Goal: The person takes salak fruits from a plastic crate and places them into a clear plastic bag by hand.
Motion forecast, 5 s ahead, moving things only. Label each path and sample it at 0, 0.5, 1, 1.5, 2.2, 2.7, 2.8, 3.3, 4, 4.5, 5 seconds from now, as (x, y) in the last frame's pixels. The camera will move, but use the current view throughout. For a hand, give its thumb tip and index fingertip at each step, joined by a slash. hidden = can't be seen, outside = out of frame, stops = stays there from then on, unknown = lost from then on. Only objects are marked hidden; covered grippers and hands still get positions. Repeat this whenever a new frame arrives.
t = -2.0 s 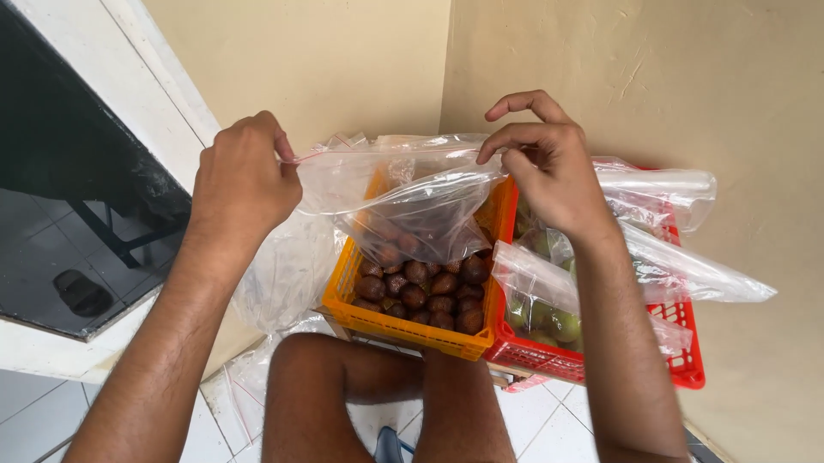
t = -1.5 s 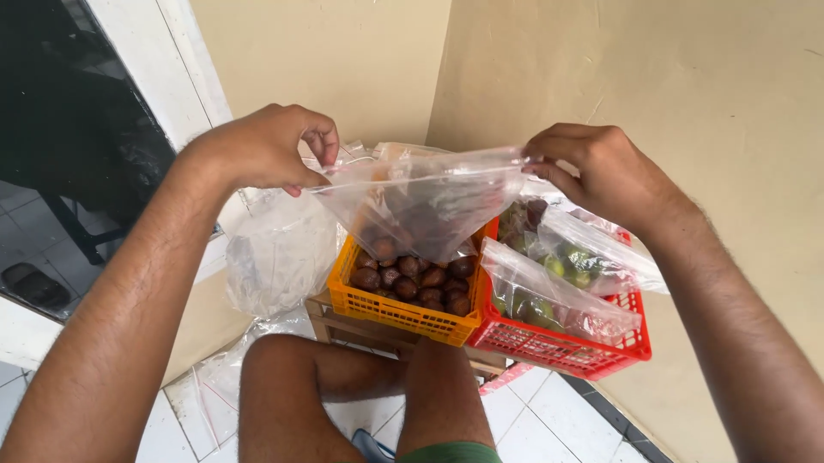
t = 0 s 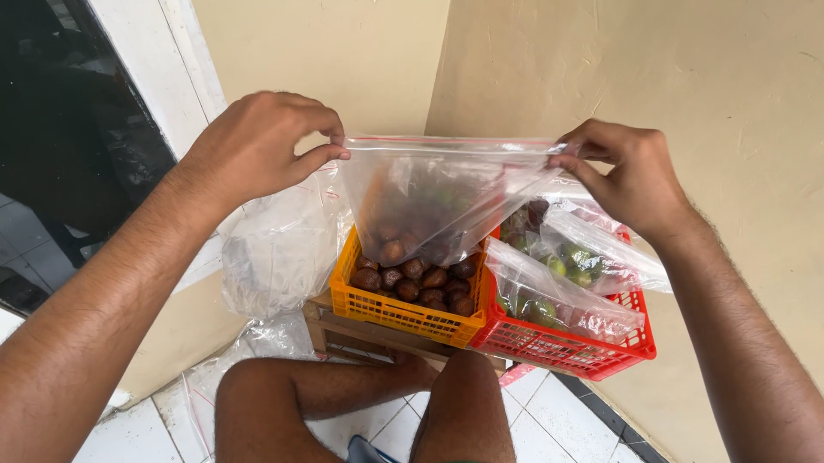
clear zip bag with salak fruits: (431, 195) (426, 201) (422, 203) (424, 208) (382, 232) (382, 234) (386, 235) (402, 235) (410, 235) (419, 226) (423, 225)
left hand: (343, 152)/(334, 147) (341, 163)/(330, 161) (333, 177)/(330, 169) (324, 184)/(314, 158) (343, 198)/(328, 187) (347, 202)/(333, 193) (349, 205)/(333, 194) (354, 208)/(338, 203) (381, 201)/(388, 193) (370, 193)/(377, 188) (364, 191)/(371, 187)
right hand: (551, 163)/(558, 157) (545, 158)/(558, 152) (542, 162)/(558, 158) (545, 157)/(552, 137) (373, 203)/(371, 180) (369, 197)/(374, 191) (386, 197)/(391, 192) (415, 197)/(420, 194) (422, 206)/(425, 201) (460, 198)/(460, 192) (488, 193)/(491, 195)

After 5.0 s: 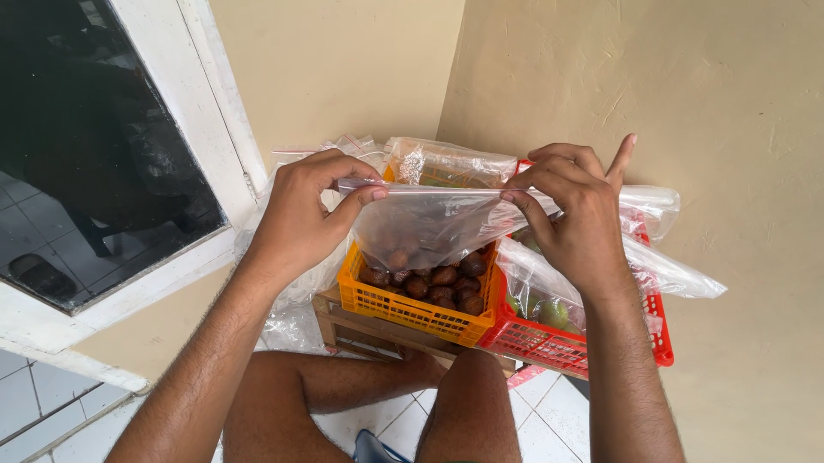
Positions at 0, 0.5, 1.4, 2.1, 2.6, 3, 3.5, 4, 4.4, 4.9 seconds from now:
clear zip bag with salak fruits: (435, 224) (433, 221) (446, 242) (441, 245) (417, 258) (419, 256) (440, 220) (457, 229) stops
left hand: (376, 189)/(383, 184) (364, 186)/(365, 179) (402, 206)/(416, 218) (383, 188)/(397, 199) (371, 219)/(384, 234) (372, 215)/(385, 231) (352, 156)/(358, 167) (368, 162)/(374, 174) (367, 158)/(372, 168) (364, 181)/(354, 165)
right hand: (503, 192)/(507, 194) (533, 199)/(576, 143) (407, 234)/(416, 213) (417, 249)/(428, 229) (386, 263)/(389, 247) (389, 273)/(399, 246) (520, 234)/(537, 219) (558, 189)/(560, 180) (580, 196)/(594, 179) (605, 181)/(633, 172)

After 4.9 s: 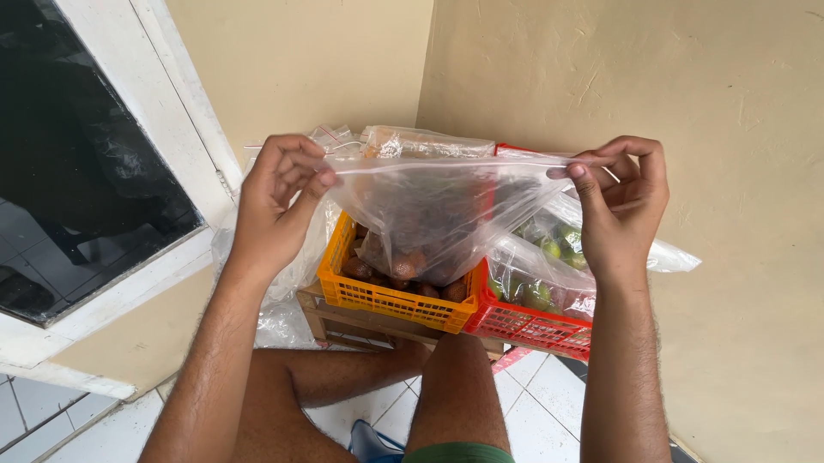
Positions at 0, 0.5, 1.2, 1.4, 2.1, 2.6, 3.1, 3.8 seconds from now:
clear zip bag with salak fruits: (431, 216) (415, 210) (404, 219) (406, 222) (407, 230) (406, 233) (408, 235) (400, 242)
left hand: (330, 172)/(319, 155) (296, 143)/(302, 148) (301, 170)/(309, 171) (297, 168)/(304, 162) (313, 184)/(321, 181) (325, 210)/(327, 186) (317, 198)/(325, 183) (326, 210)/(327, 210)
right hand: (575, 160)/(602, 149) (565, 156)/(565, 157) (531, 171)/(526, 169) (535, 172)/(529, 166) (522, 186)/(517, 185) (497, 207)/(509, 186) (515, 192)/(508, 181) (497, 194)/(484, 204)

